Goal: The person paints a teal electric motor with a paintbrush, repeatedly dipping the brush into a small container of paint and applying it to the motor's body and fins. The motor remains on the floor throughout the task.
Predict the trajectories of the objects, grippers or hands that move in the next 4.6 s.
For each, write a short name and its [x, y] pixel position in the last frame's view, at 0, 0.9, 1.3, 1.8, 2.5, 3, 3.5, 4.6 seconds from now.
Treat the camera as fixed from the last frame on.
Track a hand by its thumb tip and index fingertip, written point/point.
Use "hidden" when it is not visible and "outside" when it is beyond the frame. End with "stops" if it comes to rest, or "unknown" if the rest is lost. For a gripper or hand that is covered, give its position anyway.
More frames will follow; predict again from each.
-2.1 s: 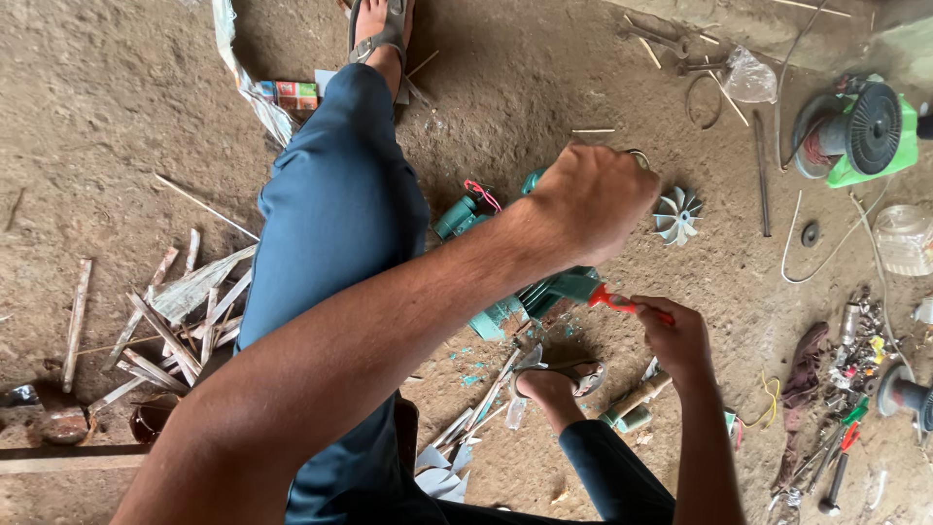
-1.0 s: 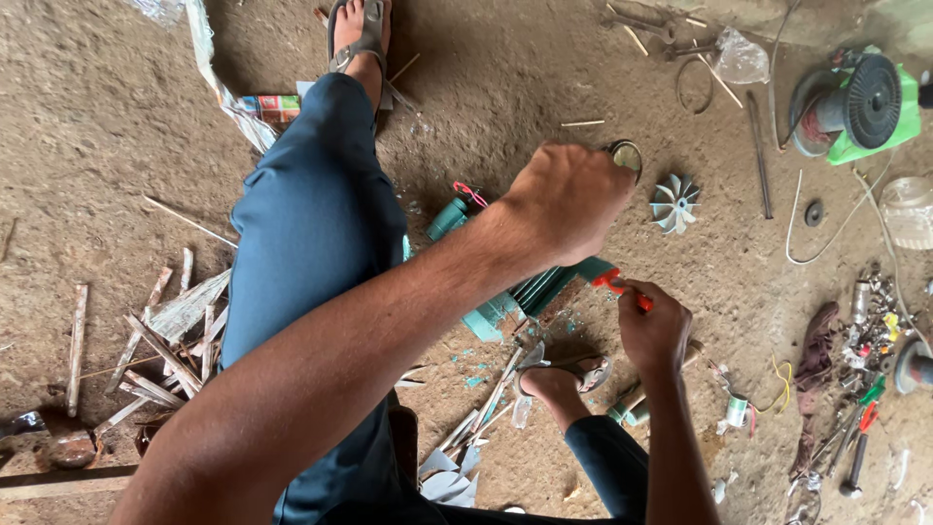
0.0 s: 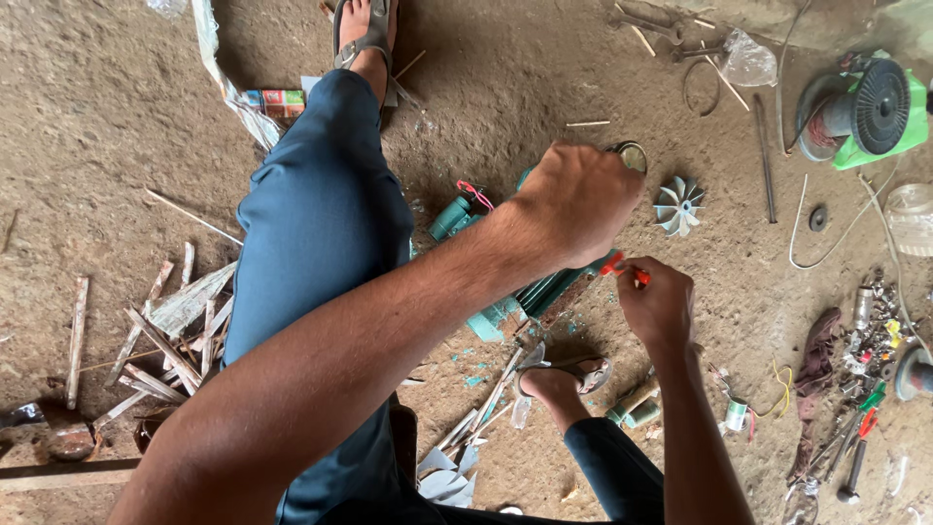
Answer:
red-handled paintbrush: [615, 267] [601, 282] [555, 324] [570, 324] [587, 276] [621, 256] [591, 270] [617, 257]
left hand: [588, 219]/[598, 201] [582, 220]/[596, 200] [574, 213]/[587, 198] [573, 214]/[570, 208] [573, 221]/[571, 209] [566, 211]/[574, 206] [566, 214]/[577, 203] [563, 210]/[572, 193]
right hand: [626, 276]/[622, 269] [622, 278]/[620, 278] [574, 330]/[564, 324] [607, 331]/[596, 324] [611, 279]/[607, 275] [645, 262]/[642, 255] [599, 289]/[596, 274] [654, 250]/[647, 244]

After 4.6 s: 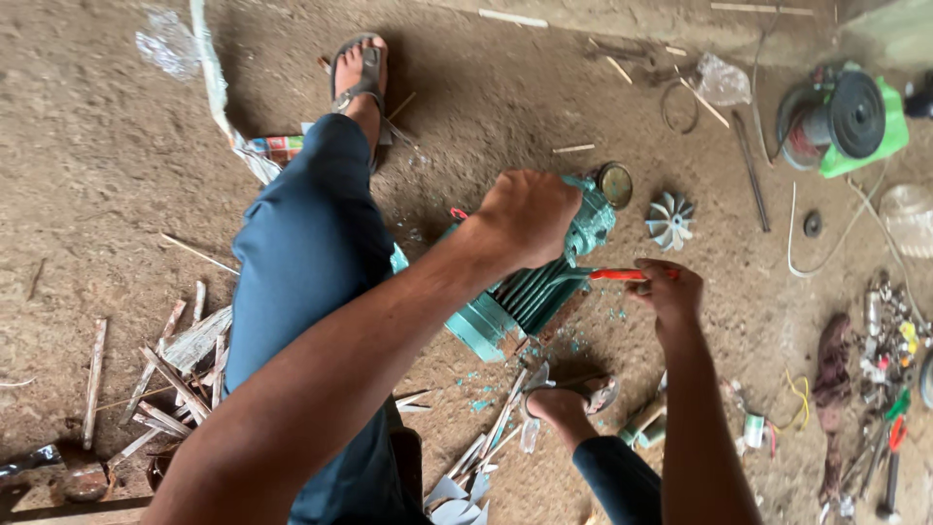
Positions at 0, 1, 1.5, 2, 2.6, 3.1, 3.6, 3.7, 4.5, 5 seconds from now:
red-handled paintbrush: [609, 274] [533, 349] [570, 324] [589, 280] [538, 329] [542, 347] [569, 322] [572, 309] [583, 282] [539, 322]
left hand: [543, 230]/[550, 214] [534, 242]/[542, 228] [537, 245]/[540, 235] [558, 258]/[550, 233] [534, 247]/[536, 237] [535, 247]/[538, 235] [545, 243]/[548, 229] [544, 245]/[544, 234] stops
right hand: [645, 265]/[638, 260] [541, 376]/[540, 354] [603, 322]/[594, 317] [611, 273]/[606, 269] [534, 350]/[538, 328] [566, 355]/[552, 349] [604, 320]/[591, 316] [602, 311]/[592, 306] [591, 292]/[586, 287] [561, 333]/[548, 325]

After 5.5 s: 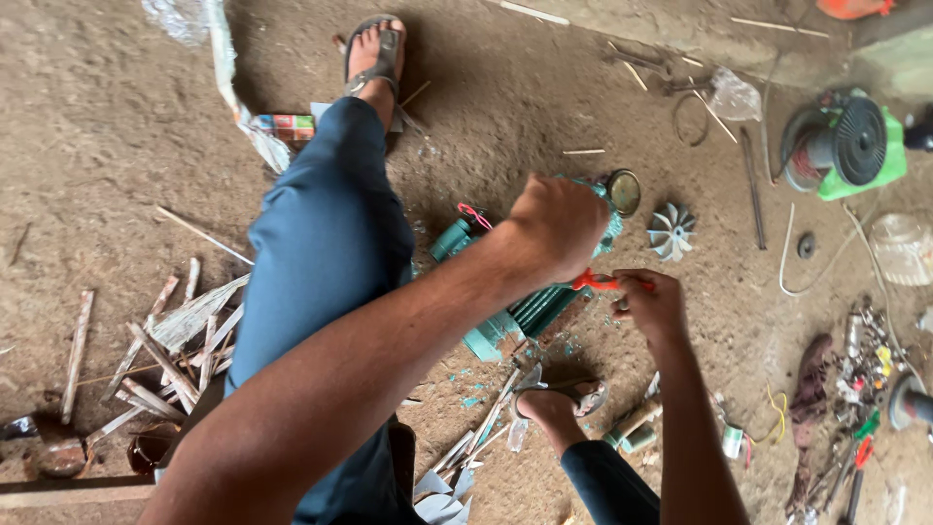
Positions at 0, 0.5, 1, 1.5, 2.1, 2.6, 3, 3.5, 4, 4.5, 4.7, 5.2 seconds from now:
red-handled paintbrush: [593, 281] [615, 258] [645, 259] [570, 303] [559, 317] [579, 323] [573, 306] [577, 293] [604, 278] [622, 269] [588, 299] [546, 312]
left hand: [568, 259]/[556, 236] [571, 251]/[573, 228] [576, 252]/[567, 231] [564, 259]/[558, 242] [570, 246]/[567, 232] [574, 245]/[573, 231] [578, 248]/[567, 231] [571, 252]/[575, 231] [576, 260]/[569, 228] [579, 259]/[571, 227] [578, 278]/[572, 235] [572, 255]/[575, 232]
right hand: [622, 279]/[616, 272] [637, 249]/[632, 244] [666, 270]/[662, 261] [567, 319]/[568, 305] [567, 334]/[570, 328] [611, 330]/[601, 322] [601, 305]/[592, 298] [600, 297]/[595, 289] [627, 286]/[622, 280] [641, 280]/[637, 275] [584, 298]/[581, 287] [539, 340]/[549, 313]

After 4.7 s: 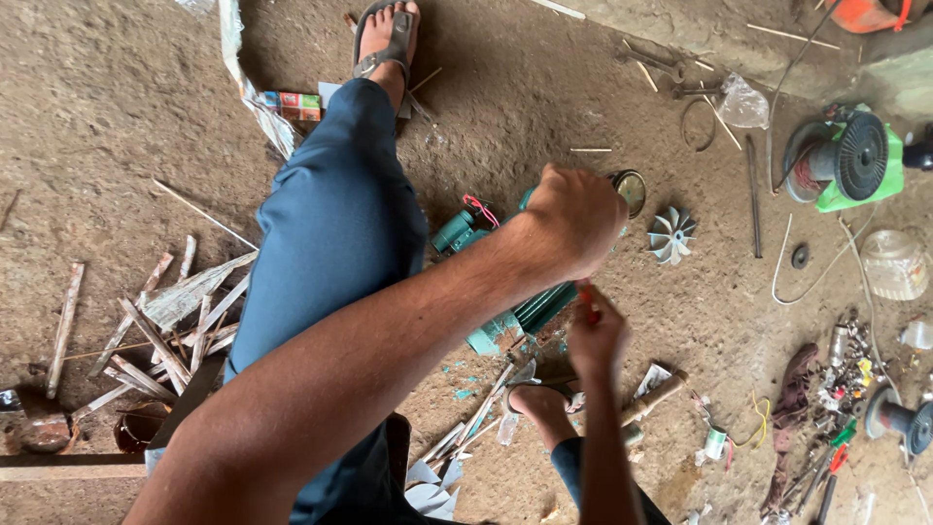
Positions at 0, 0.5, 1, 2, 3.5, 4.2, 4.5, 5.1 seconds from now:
red-handled paintbrush: [588, 298] [545, 309] [540, 328] hidden hidden hidden hidden [686, 271]
left hand: [582, 276]/[579, 232] [577, 252]/[582, 229] [587, 254]/[589, 224] [626, 272]/[635, 212] [610, 258]/[623, 203] [622, 268]/[630, 209] [618, 263]/[630, 218] [619, 259]/[614, 212]
right hand: [583, 296]/[581, 285] [536, 336]/[547, 309] [551, 350]/[549, 338] [592, 315]/[596, 292] [598, 299]/[600, 285] [618, 312]/[618, 301] [615, 304]/[624, 299] [655, 266]/[663, 283]

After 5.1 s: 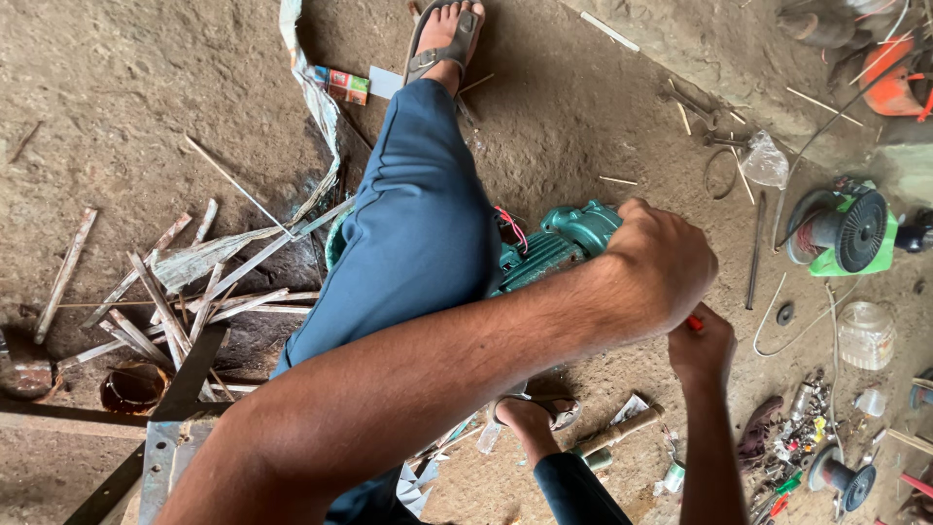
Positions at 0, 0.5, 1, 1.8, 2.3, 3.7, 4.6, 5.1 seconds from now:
red-handled paintbrush: [692, 321] [571, 364] [592, 364] [670, 326] [605, 361] hidden [606, 353] hidden
left hand: [650, 310]/[653, 263] [653, 304]/[645, 265] [637, 307]/[639, 266] [643, 319]/[646, 274] [647, 300]/[648, 262] [675, 262]/[675, 249] [696, 268]/[700, 252] [694, 269]/[693, 255]
right hand: [664, 310]/[668, 328] [559, 360]/[564, 371] [601, 369]/[595, 355] [646, 315]/[652, 320] [589, 352]/[594, 374] [586, 319]/[614, 290] [596, 342]/[598, 345] [593, 341]/[593, 349]

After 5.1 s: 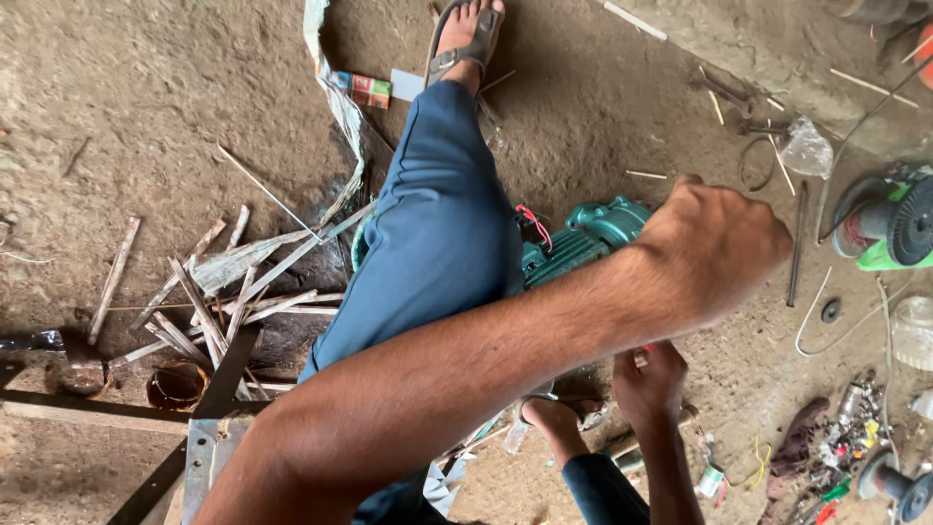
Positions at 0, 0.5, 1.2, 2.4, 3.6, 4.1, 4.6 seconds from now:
red-handled paintbrush: hidden hidden hidden [528, 338] [629, 335] [627, 359] [700, 318]
left hand: [726, 267]/[725, 253] [727, 258]/[714, 249] [722, 262]/[714, 253] [661, 185]/[679, 185] [699, 208]/[713, 209] [720, 217]/[736, 218] [720, 228]/[731, 220]
right hand: [621, 341]/[621, 350] [623, 335]/[626, 335] [631, 308]/[661, 291] [501, 315]/[501, 314] [653, 347]/[651, 337] [611, 348]/[610, 354] [669, 305]/[664, 313]

